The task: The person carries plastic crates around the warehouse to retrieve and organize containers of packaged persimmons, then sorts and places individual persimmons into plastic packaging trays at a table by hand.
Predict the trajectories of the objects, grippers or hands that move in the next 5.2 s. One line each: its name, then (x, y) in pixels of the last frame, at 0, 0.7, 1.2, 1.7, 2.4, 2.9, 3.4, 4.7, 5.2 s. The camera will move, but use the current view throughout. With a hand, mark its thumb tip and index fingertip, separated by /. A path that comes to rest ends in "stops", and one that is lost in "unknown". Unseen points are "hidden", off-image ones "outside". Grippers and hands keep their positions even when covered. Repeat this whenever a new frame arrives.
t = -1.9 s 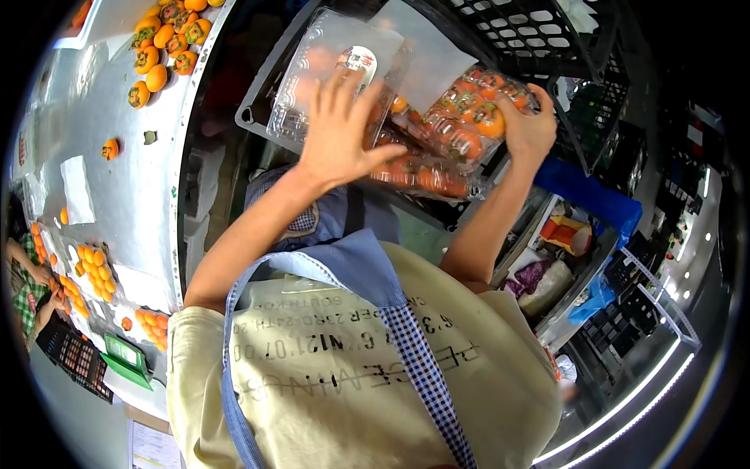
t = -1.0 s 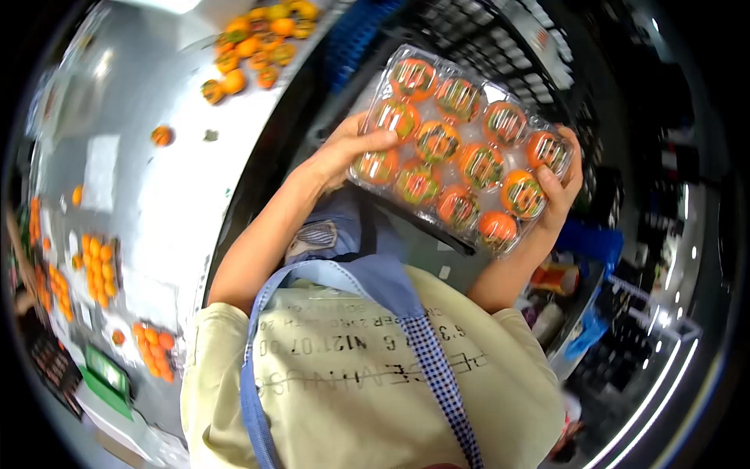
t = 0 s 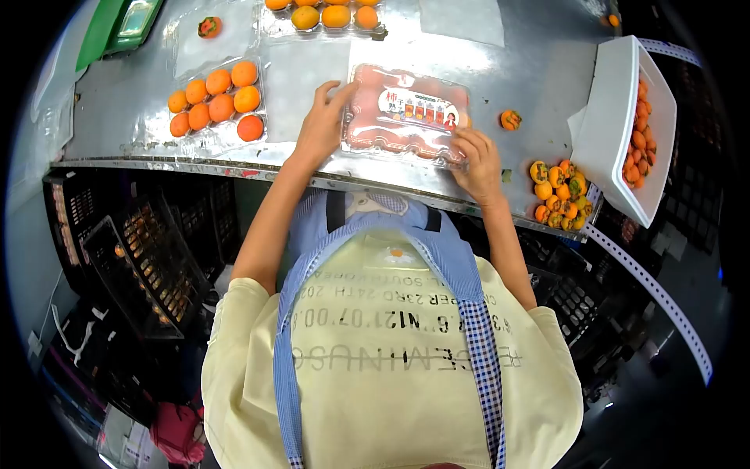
clear clamshell pack of twelve persimmons: (405, 114) (406, 116) (401, 109) (405, 101) (397, 108) (407, 127) (416, 136) stops
white foam liner sheet: (407, 111) (412, 111) (410, 103) (417, 97) (425, 118) (431, 133) (434, 133) (466, 70) (466, 70)
small orange persimmon with green calyx: (510, 120) (510, 120) (510, 120) (510, 120) (510, 120) (510, 120) (510, 120) (527, 110) (458, 61)
left hand: (349, 122)/(357, 85) (338, 150)/(343, 144) (339, 145)/(341, 124) (339, 129)/(341, 114) (346, 133)/(348, 111) (328, 147)/(333, 116) (415, 64)/(423, 47) (435, 67)/(447, 50) (380, 63)/(382, 47)
right hand: (453, 160)/(456, 141) (360, 154)/(340, 136) (350, 143)/(332, 121) (344, 128)/(329, 114) (401, 64)/(400, 44) (437, 8)/outside (454, 85)/(461, 78) (515, 104)/(531, 101) (460, 61)/(480, 39)

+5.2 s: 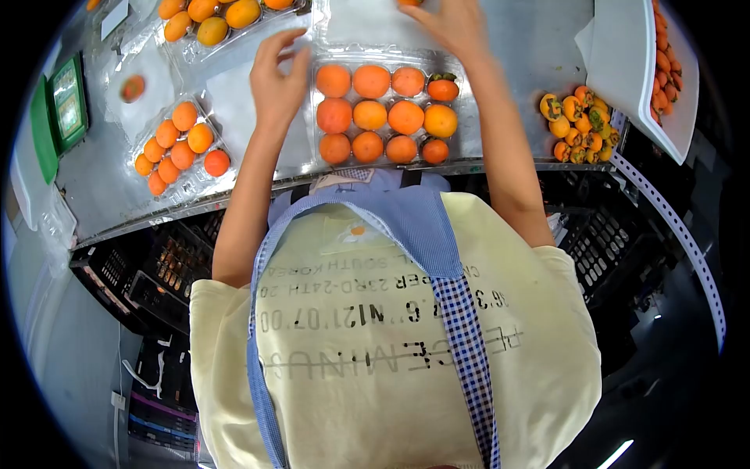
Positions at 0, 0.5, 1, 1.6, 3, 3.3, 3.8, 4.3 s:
yellow-orange persimmon: (441, 121) (438, 126) (456, 126) (425, 165) (533, 119) (528, 126) stops
left hand: (307, 49)/(301, 29) (281, 124)/(278, 111) (296, 142)/(297, 131) (413, 181)/(416, 139) (384, 150)/(395, 139) (348, 142)/(356, 129) (309, 148)/(314, 133) (312, 149)/(317, 133)
right hand: (411, 4)/outside (441, 138)/(451, 107) (463, 128)/(455, 116) (426, 175)/(426, 138) (532, 116)/(529, 115) (536, 118)/(534, 127) (407, 136)/(420, 109) (407, 129)/(413, 101)

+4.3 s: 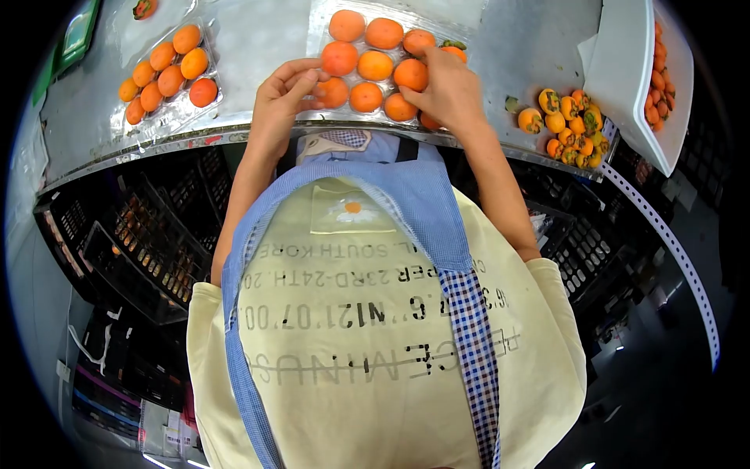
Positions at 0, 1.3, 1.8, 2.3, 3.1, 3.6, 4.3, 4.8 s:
orange persimmon: (411, 75) (385, 81) (386, 78) (308, 103) (177, 118) (179, 110) stops
small red-orange persimmon: (204, 93) (204, 93) (204, 93) (204, 93) (204, 93) (197, 95) (187, 98) (181, 99)
left hand: (315, 73)/(322, 64) (393, 107)/(385, 53) (393, 99)/(386, 58) (314, 126)/(285, 85) (153, 128)/(167, 113) (142, 132)/(144, 117) (152, 130)/(155, 117) (162, 133)/(164, 120)
right hand: (413, 83)/(424, 55) (395, 87)/(398, 65) (406, 81)/(402, 63) (305, 130)/(294, 82) (163, 141)/(161, 109) (175, 123)/(162, 102) (194, 112)/(194, 83) (193, 108)/(195, 81)

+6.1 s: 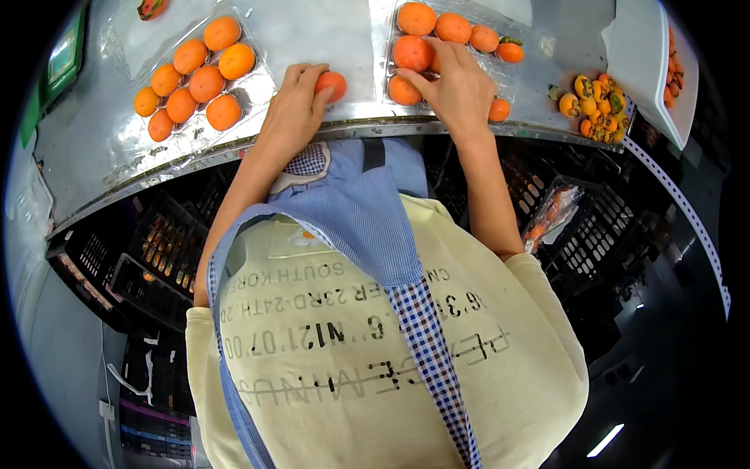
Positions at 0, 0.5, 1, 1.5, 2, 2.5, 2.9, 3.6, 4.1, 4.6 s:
small red-orange persimmon: (330, 87) (321, 73) stops
large red-orange persimmon: (412, 54) (415, 53) (407, 60) (395, 58) (384, 60) (389, 64) (394, 54) (374, 63) (375, 74) (373, 71)
left hand: (326, 90)/(322, 65) (344, 83)/(340, 42) (417, 93)/(407, 27) (403, 82)/(382, 31) (401, 84)/(387, 30) (397, 86)/(387, 33) (386, 65)/(385, 39) (373, 92)/(360, 47) (375, 99)/(368, 52) (379, 99)/(360, 46)
right hand: (404, 73)/(431, 45) (410, 65)/(432, 42) (442, 49)/(397, 49) (436, 41)/(404, 48) (402, 63)/(393, 46) (400, 68)/(394, 38) (394, 85)/(407, 27) (372, 99)/(387, 36) (386, 71)/(380, 43) (391, 72)/(387, 43)

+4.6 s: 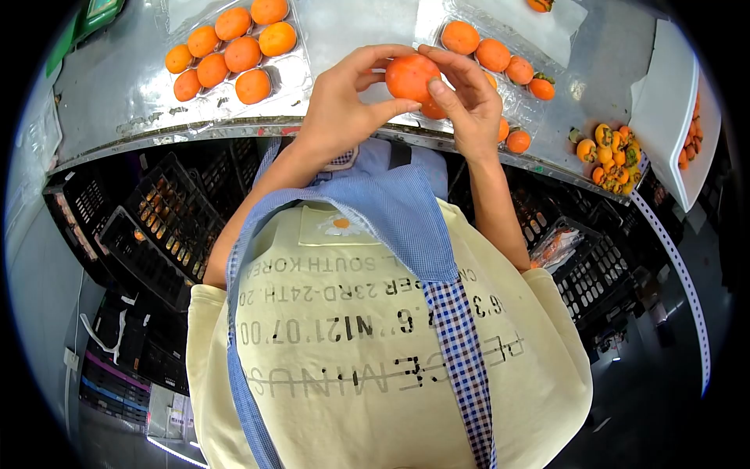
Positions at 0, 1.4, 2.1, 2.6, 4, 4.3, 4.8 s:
large red-orange persimmon: (412, 79) (414, 65) (319, 79) (272, 81) (196, 114) (207, 109) (220, 101)
left hand: (414, 107)/(406, 52) (292, 82)/(273, 53) (221, 112)/(213, 94) (191, 126)/(185, 111) (182, 126)/(174, 116) (224, 119)/(200, 98) (231, 114)/(204, 97)
right hand: (431, 83)/(432, 55) (443, 59)/(408, 54) (313, 97)/(335, 54) (282, 97)/(272, 61) (214, 107)/(197, 89) (280, 74)/(275, 57) (321, 79)/(315, 67)

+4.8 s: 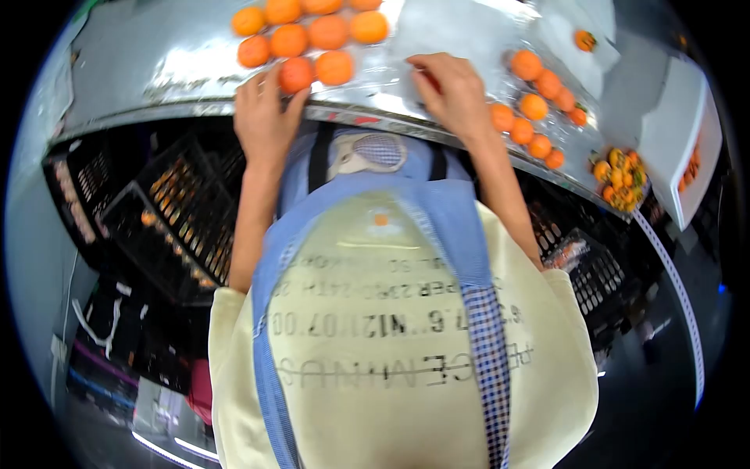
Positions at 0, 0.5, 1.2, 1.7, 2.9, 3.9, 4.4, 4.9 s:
small red-orange persimmon: (429, 80) (444, 77) stops
large orange persimmon: (526, 66) (526, 65) (535, 72) (523, 83) (522, 92) (516, 100) (513, 99) (511, 106)
left hand: (307, 91)/(281, 66) (385, 71)/(381, 43) (529, 89)/(520, 66) (540, 108)/(539, 61) (528, 113)/(546, 75) (524, 122)/(539, 85) (518, 118)/(534, 84) (519, 125)/(536, 91)
right hand: (417, 76)/(415, 63) (534, 77)/(552, 63) (536, 81)/(558, 68) (537, 112)/(564, 77) (541, 106)/(540, 75) (550, 86)/(528, 75) (540, 101)/(531, 80) (540, 93)/(521, 82)

